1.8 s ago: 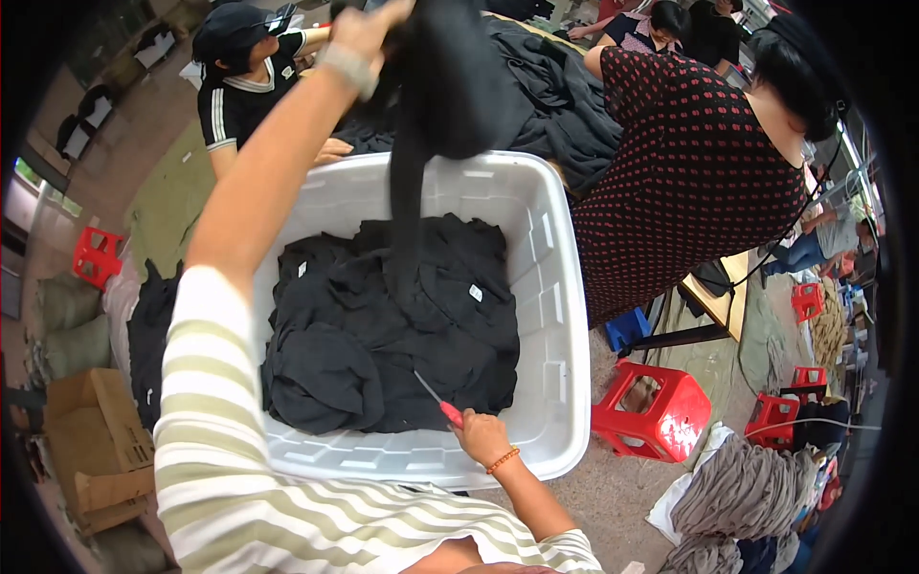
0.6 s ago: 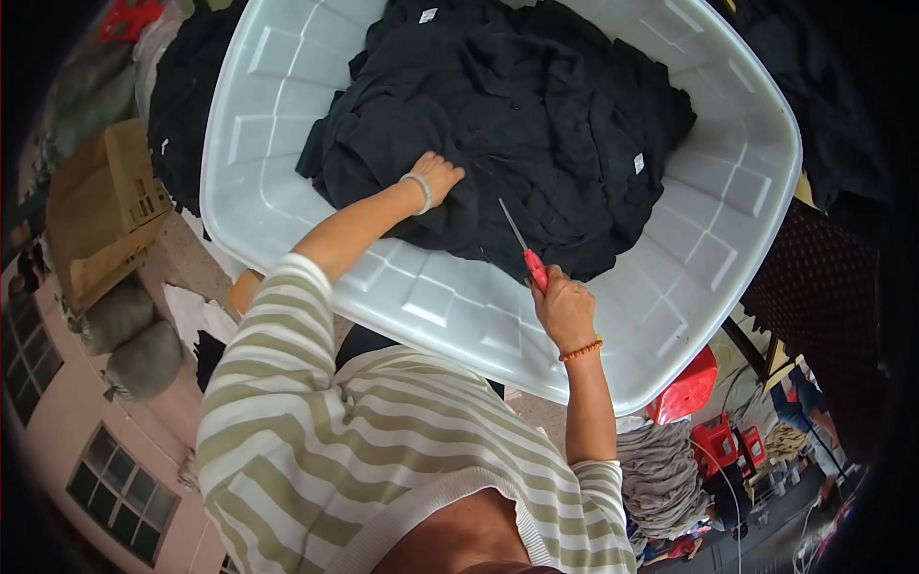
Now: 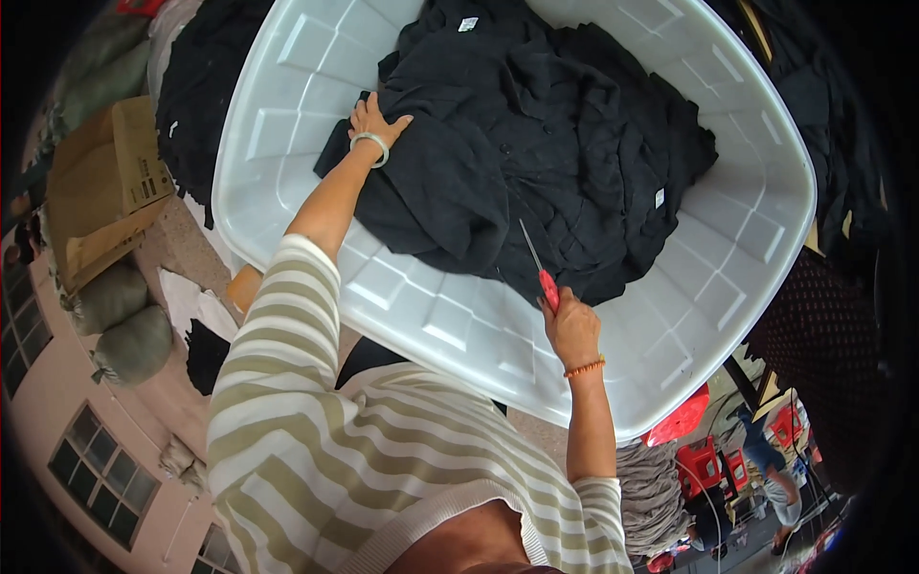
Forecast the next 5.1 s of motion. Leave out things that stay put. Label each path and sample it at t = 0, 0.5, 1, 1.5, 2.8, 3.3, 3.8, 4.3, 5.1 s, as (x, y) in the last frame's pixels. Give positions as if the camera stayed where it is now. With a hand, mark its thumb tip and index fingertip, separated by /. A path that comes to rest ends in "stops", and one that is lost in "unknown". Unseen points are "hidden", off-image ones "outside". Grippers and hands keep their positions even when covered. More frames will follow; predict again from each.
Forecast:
red air blow gun: (549, 287) (557, 294) (572, 284) (574, 183) (582, 280) (573, 274) (563, 261) (564, 298) (579, 300)
black knit cardigan: (438, 179) (469, 178) (439, 181) (606, 307) (491, 159) (494, 153) (489, 159) (492, 173) (484, 166)
left hand: (407, 120)/(372, 91) (390, 122)/(384, 103) (365, 113)/(362, 105) (552, 314)/(577, 302) (497, 165)/(490, 161) (505, 148)/(497, 150) (509, 181)/(501, 171) (519, 211)/(511, 208) (511, 221)/(508, 216)
right hand: (542, 300)/(559, 301) (548, 303)/(562, 304) (563, 298)/(582, 318) (551, 230)/(574, 226) (572, 302)/(591, 304) (567, 287)/(581, 286) (557, 275)/(573, 277) (562, 315)/(576, 315) (575, 316)/(588, 316)

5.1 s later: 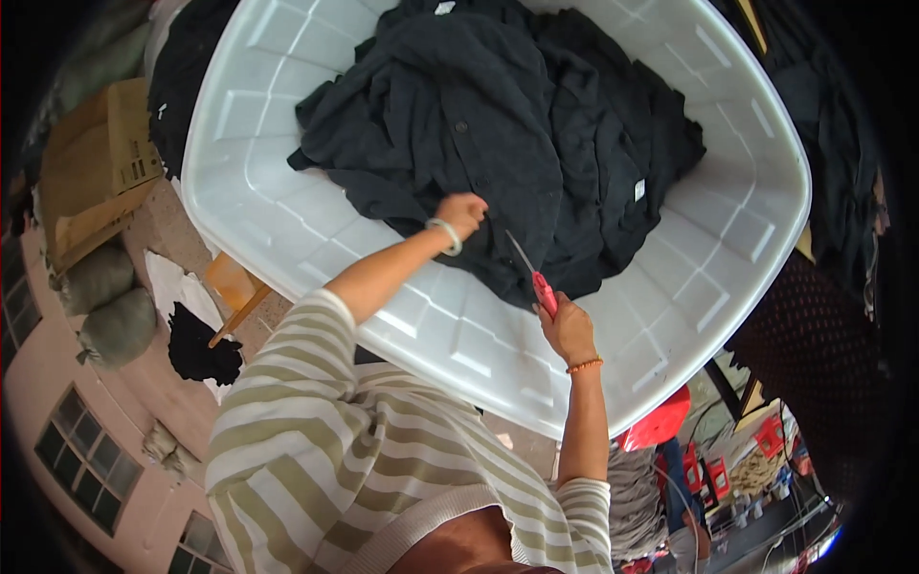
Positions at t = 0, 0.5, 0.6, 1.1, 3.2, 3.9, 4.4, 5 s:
red air blow gun: (544, 293) (542, 276) (550, 259) hidden (574, 347) (536, 195) (496, 228) (525, 251)
black knit cardigan: (445, 151) (448, 145) (439, 153) (473, 247) hidden hidden hidden hidden
black knit cardigan: hidden hidden hidden hidden (503, 124) (472, 112) (470, 116) (477, 120)
left hand: (479, 210)/(477, 205) (464, 156)/(465, 154) (502, 254)/(507, 248) (517, 255)/(514, 244) (551, 120)/(532, 107) (476, 139)/(472, 125) (461, 148)/(456, 136) (456, 118)/(465, 107)
right hand: (539, 310)/(555, 310) (535, 291)/(552, 295) (544, 273)/(558, 274) (502, 328)/(505, 305) (567, 362)/(577, 363) (534, 212)/(552, 216) (493, 246)/(511, 243) (520, 270)/(540, 267)

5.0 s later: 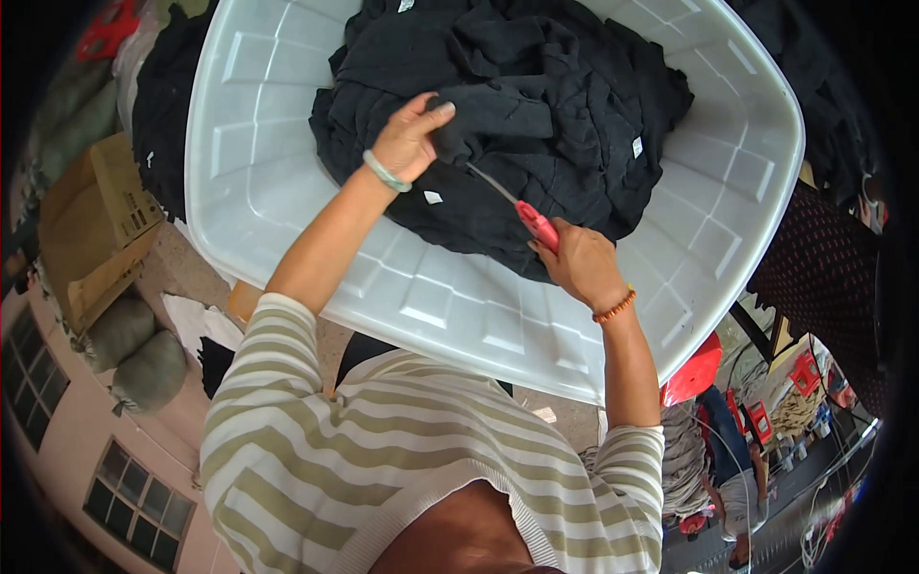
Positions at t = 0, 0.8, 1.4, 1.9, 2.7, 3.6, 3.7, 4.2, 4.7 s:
red air blow gun: (537, 225) (563, 215) (579, 256) (557, 211) hidden hidden hidden (606, 292) (607, 318)
black knit cardigan: (467, 108) (459, 124) (466, 79) (478, 79) (219, 364) (584, 261) (580, 290) (469, 204) hidden
left hand: (447, 109)/(453, 97) (452, 198)/(450, 199) (480, 113)/(453, 88) (474, 102)/(482, 99) (129, 555)/(101, 528) (557, 78)/(508, 50) (533, 190)/(542, 167) (416, 172)/(438, 161) unknown
right hand: (535, 245)/(554, 239) (561, 233)/(579, 236) (574, 271)/(588, 273) (553, 228)/(569, 226) (463, 184)/(466, 145) (614, 383)/(579, 321) (653, 349)/(635, 294) (602, 312)/(615, 307) (600, 334)/(611, 331)

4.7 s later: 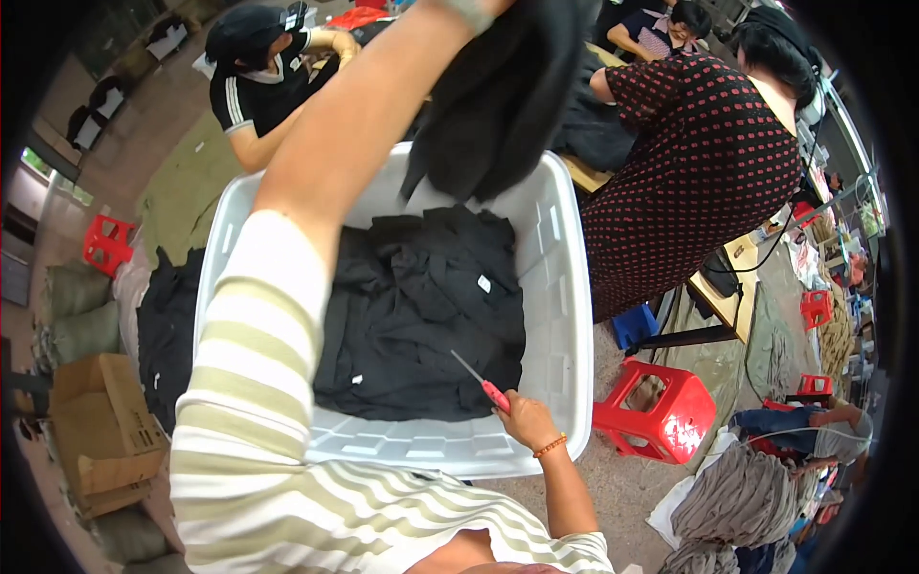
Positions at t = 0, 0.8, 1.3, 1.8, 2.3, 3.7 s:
red air blow gun: (495, 396) (457, 405) (436, 399) (441, 375) (464, 364) (457, 368)
black cardigan with white thread: (395, 301) (360, 327) (330, 313) (348, 344) (316, 314) (305, 313)
left hand: outside (383, 382)/(384, 354) (340, 353)/(339, 342) (415, 409)/(420, 403) (366, 316)/(337, 295) (199, 301)/(206, 295)
right hand: (496, 410)/(508, 405) (459, 414)/(468, 407) (439, 408)/(446, 400) (442, 385)/(451, 378) (464, 375)/(473, 369) (455, 378)/(466, 373)

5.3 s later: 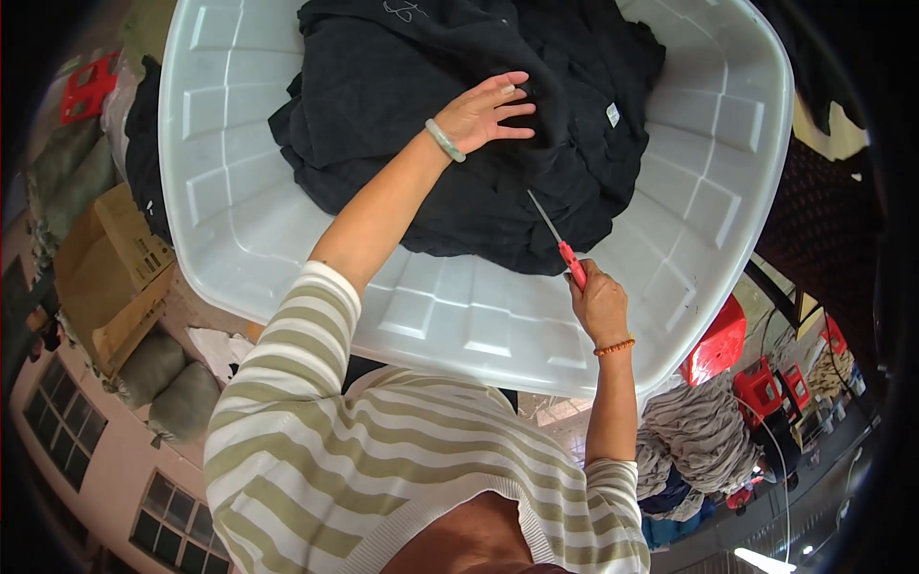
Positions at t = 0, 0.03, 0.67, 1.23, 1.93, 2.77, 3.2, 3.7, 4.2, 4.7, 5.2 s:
red air blow gun: (573, 263) (577, 264) (589, 197) (597, 198) (596, 256) (572, 268) (556, 274) (574, 241) (624, 288) (615, 288) (600, 272)
black cardigan with white thread: (431, 100) (434, 98) (437, 81) (430, 91) (440, 94) (422, 86) (434, 82) (448, 52) (646, 17) (699, 22) (699, 22)
left hand: (502, 94)/(512, 87) (505, 91)/(512, 82) (527, 77)/(494, 64) (540, 177)/(539, 167) (536, 167)/(525, 145) (375, 25)/outside (366, 25)/(371, 10) outside unknown
right hand: (569, 279)/(580, 273) (571, 277)/(582, 272) (582, 212)/(598, 209) (589, 214)/(605, 214) (587, 269)/(603, 268) (564, 280)/(577, 272) (552, 283)/(565, 275) (565, 258)/(581, 249) (612, 293)/(623, 288) (606, 296)/(615, 289) (592, 280)/(603, 273)

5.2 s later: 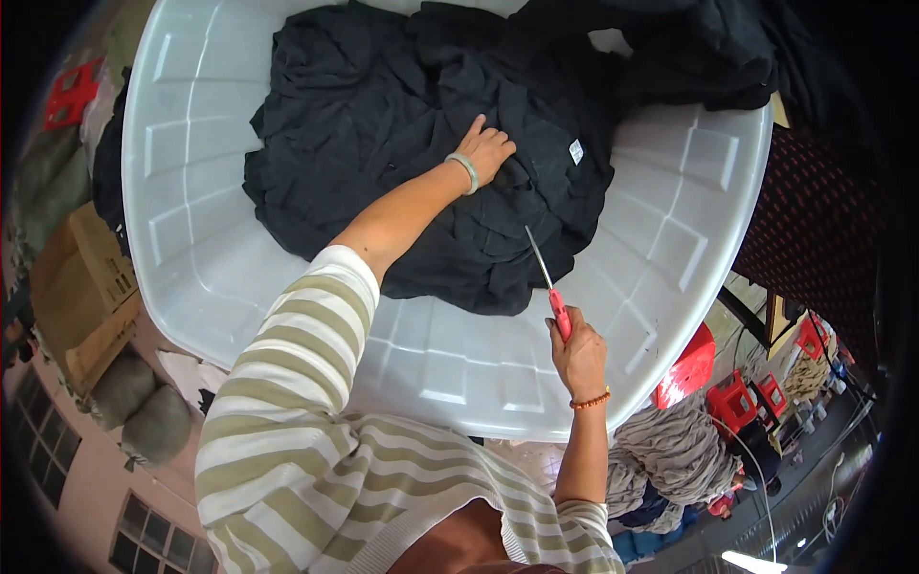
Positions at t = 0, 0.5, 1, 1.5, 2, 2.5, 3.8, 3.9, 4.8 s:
red air blow gun: (560, 314) (547, 307) (541, 323) (524, 337) (522, 351) (538, 349) (483, 271) (438, 238) (436, 328)
black knit cardigan: (459, 151) (420, 175) (404, 192) (389, 202) (361, 177) (385, 177) (356, 143) (339, 150) (338, 212)
left hand: (493, 170)/(512, 150) (264, 283)/(268, 268) (379, 194)/(348, 142) (421, 242)/(431, 237) (166, 130)/(157, 123) (432, 184)/(447, 167) (315, 171)/(308, 156) (363, 223)/(362, 202) (369, 206)/(375, 180)
right hand: (552, 323)/(564, 315) (541, 319)/(552, 310) (537, 337)/(549, 327) (516, 351)/(528, 342) (514, 363)/(529, 355) (531, 358)/(543, 349) (448, 299)/(480, 286) (411, 294)/(453, 269) (443, 359)/(458, 359)

